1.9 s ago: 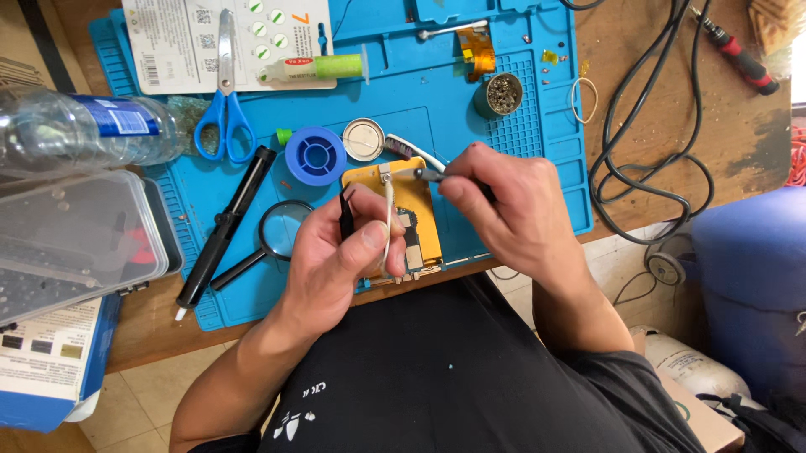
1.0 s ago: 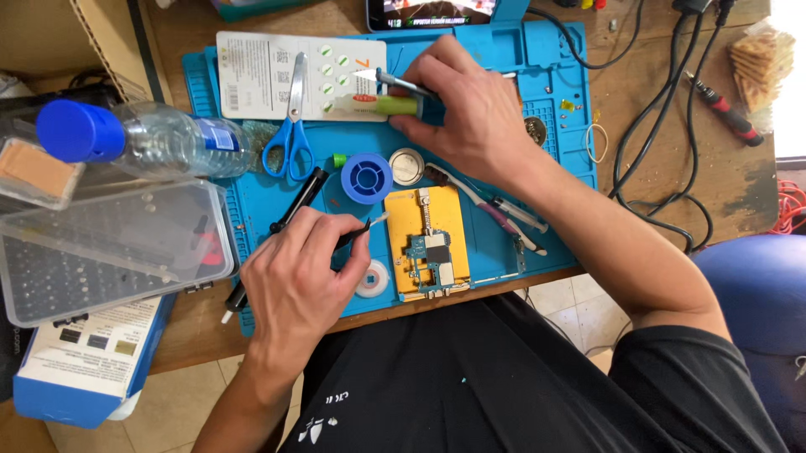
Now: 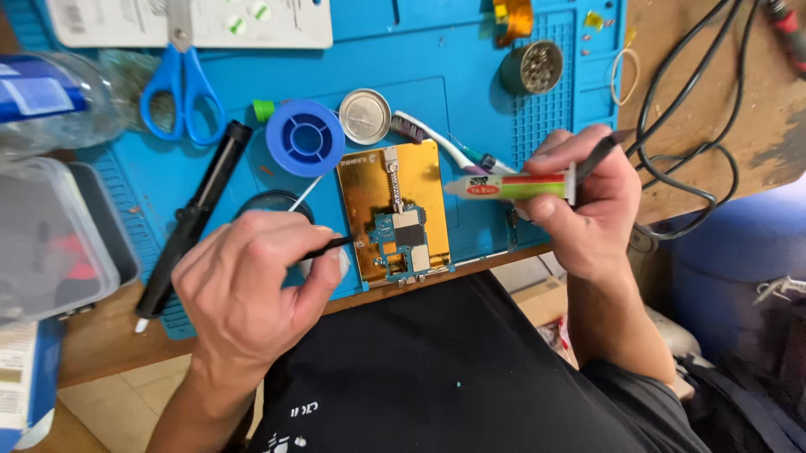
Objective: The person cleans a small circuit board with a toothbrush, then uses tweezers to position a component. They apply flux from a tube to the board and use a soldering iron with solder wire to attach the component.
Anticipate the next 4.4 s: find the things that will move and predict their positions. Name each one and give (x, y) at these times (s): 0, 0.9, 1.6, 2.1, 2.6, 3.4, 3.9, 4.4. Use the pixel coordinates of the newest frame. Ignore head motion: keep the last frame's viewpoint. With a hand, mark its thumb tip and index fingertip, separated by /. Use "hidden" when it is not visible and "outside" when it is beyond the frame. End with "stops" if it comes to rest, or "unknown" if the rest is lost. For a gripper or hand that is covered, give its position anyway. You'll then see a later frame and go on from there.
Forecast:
green-labelled flux syringe: (514, 186) (459, 199) (456, 200) stops
black curved tweezers: (327, 247) (346, 248) (352, 237) (352, 236) stops
metal precision knife: (597, 155) (549, 164) (546, 166) (545, 171) (546, 173) (553, 177) stops
left hand: (328, 231)/(324, 234) (346, 234)/(340, 235) (336, 229)/(337, 230) (335, 228)/(335, 231) (340, 231)/(338, 229) stops
right hand: (538, 203)/(537, 168) (494, 202)/(501, 182) (487, 207)/(499, 185) stops

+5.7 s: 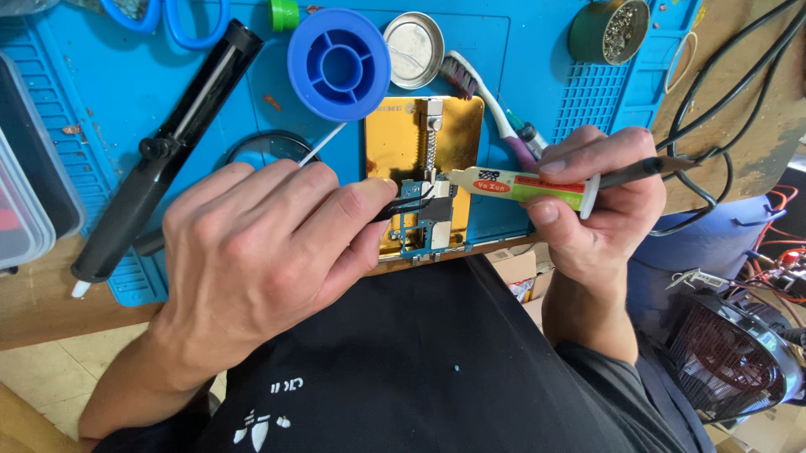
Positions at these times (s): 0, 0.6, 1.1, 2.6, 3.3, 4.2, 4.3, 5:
green-labelled flux syringe: (523, 187) (520, 188) (525, 189) (519, 176) (519, 178) (558, 178) (568, 174) (754, 112)
black curved tweezers: (397, 208) (398, 208) (398, 208) (401, 211) (400, 211) (401, 213) (403, 207) (413, 228)
metal precision knife: (633, 172) (629, 172) (638, 174) (640, 139) (636, 147) (704, 145) (722, 138) outside
left hand: (383, 198)/(375, 195) (378, 195)/(376, 194) (380, 195)/(377, 196) (374, 196)/(374, 201) (373, 195)/(373, 200) (375, 195)/(372, 201) (379, 189)/(374, 195) (413, 223)/(417, 215)
right hand: (542, 201)/(552, 176) (539, 201)/(551, 176) (542, 205)/(562, 176) (554, 198)/(550, 150) (540, 202)/(551, 154) (605, 190)/(605, 151) (619, 183)/(615, 149) (732, 155)/(748, 100)

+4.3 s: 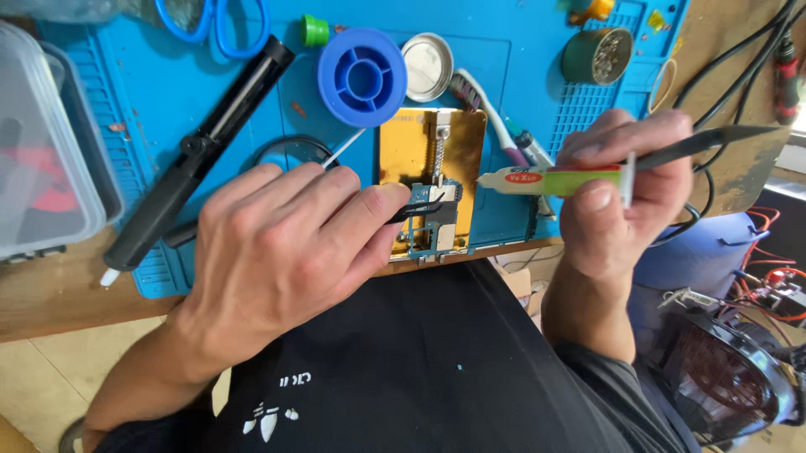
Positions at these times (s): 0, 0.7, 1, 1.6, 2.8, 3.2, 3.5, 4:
green-labelled flux syringe: (557, 181) (698, 130) (778, 86) (770, 38) (736, 38) stops
black curved tweezers: (414, 210) (424, 227) (421, 232) (401, 226) (392, 218) (437, 233) (429, 236) (434, 260)
metal precision knife: (680, 150) (716, 145) (791, 111) (773, 60) (789, 67) (733, 106) (574, 107) (549, 111)
left hand: (394, 194)/(389, 200) (424, 223)/(428, 216) (426, 228)/(431, 216) (409, 224)/(414, 205) (404, 221)/(407, 199) (438, 239)/(441, 220) (438, 239)/(440, 220) (441, 272)/(437, 237)
right hand: (599, 186)/(596, 161) (696, 168)/(708, 124) (780, 109)/(797, 88) (759, 51)/(804, 49) (805, 52)/outside (796, 141)/(803, 128) (606, 119)/(615, 109) (585, 107)/(598, 102)

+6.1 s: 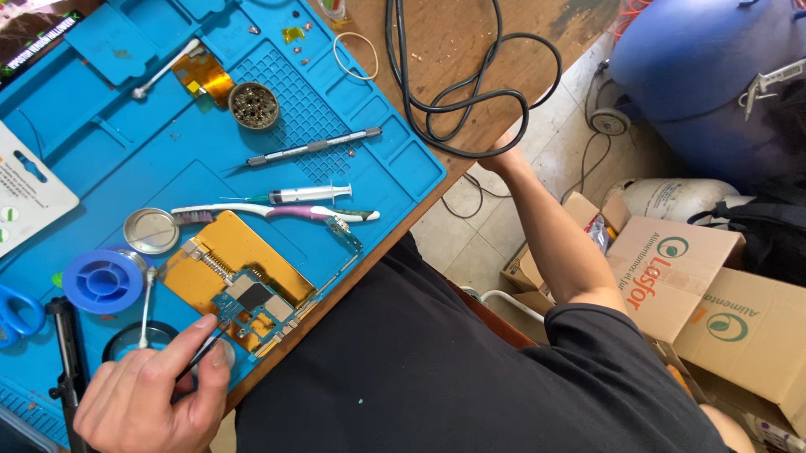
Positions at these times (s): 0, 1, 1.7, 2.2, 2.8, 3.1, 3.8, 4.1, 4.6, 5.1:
black curved tweezers: (201, 350) (191, 355) (197, 350) (203, 356) (158, 383) (161, 372) hidden hidden hidden hidden
soldering iron with teal grip: hidden (583, 183) (397, 243) (356, 246) (320, 212) (323, 196) (327, 194) (349, 231) (346, 239) (343, 242)
blue solder wire spool: (105, 281) (105, 281) (105, 281) (105, 281) (105, 281) (105, 281) (168, 351) (194, 348) (208, 349) (210, 345)
left hand: (213, 335)/(204, 316) (205, 340)/(198, 316) (191, 359)/(196, 331) (190, 375)/(188, 345) (153, 387)/(141, 382) (121, 304)/(41, 288) (182, 342)/(92, 323) (204, 350)/(162, 313) (213, 344)/(176, 317) (208, 334)/(180, 313)
right hand: (466, 139)/(466, 132) (588, 116)/(587, 150) (431, 226)/(433, 208) (406, 230)/(371, 218) (347, 215)/(337, 186) (326, 223)/(337, 178) (342, 200)/(346, 177) (360, 248)/(355, 213) (356, 251)/(355, 220) (352, 255)/(353, 222)

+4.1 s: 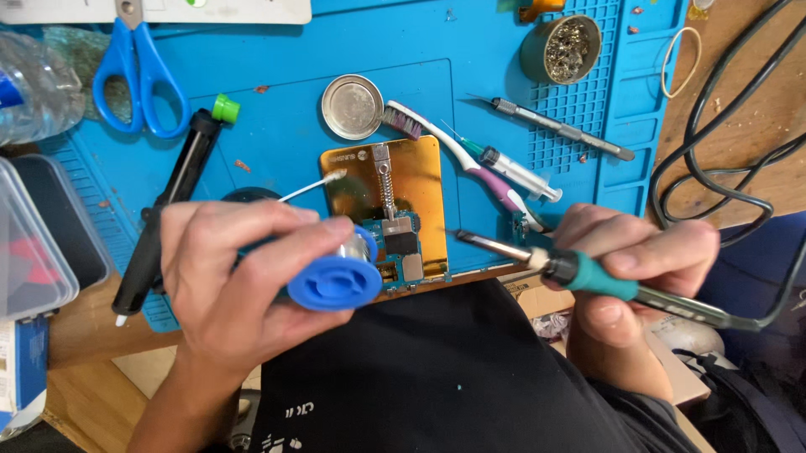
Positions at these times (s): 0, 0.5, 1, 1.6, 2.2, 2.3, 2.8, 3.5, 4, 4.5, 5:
soldering iron with teal grip: (597, 277) (572, 274) (567, 275) (564, 275) (565, 275) (563, 275) (561, 277) (570, 252) (551, 257) (543, 255) (537, 253)
blue solder wire spool: (335, 271) (347, 280) (353, 278) (353, 281) (358, 280) (358, 281) (360, 282) (293, 292) (300, 257) (305, 251) (307, 252)
left hand: (367, 295)/(339, 223) (374, 292)/(348, 234) (377, 279)/(355, 233) (381, 287)/(355, 239) (383, 288)/(360, 238) (385, 283)/(359, 238) (388, 285)/(364, 240) (322, 306)/(277, 246) (318, 244)/(281, 211) (323, 238)/(291, 206) (331, 245)/(294, 205)
right hand: (596, 303)/(626, 268) (582, 297)/(601, 264) (574, 298)/(597, 265) (569, 297)/(591, 262) (569, 298)/(589, 261) (569, 297)/(590, 262) (567, 297)/(587, 262) (579, 279)/(597, 247) (555, 272)/(576, 251) (543, 274)/(566, 254) (536, 272)/(559, 251)

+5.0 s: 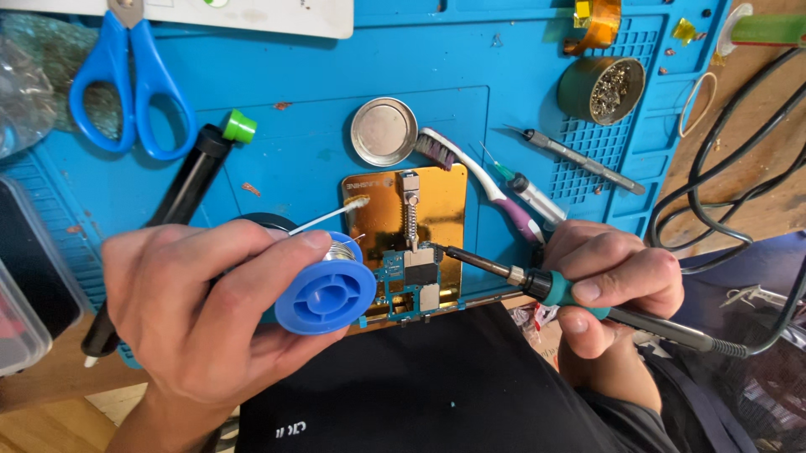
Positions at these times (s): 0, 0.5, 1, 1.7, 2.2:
left hand: (359, 284)/(318, 239) (360, 297)/(310, 234) (365, 300)/(313, 236) (372, 307)/(317, 233) (370, 307)/(316, 237)

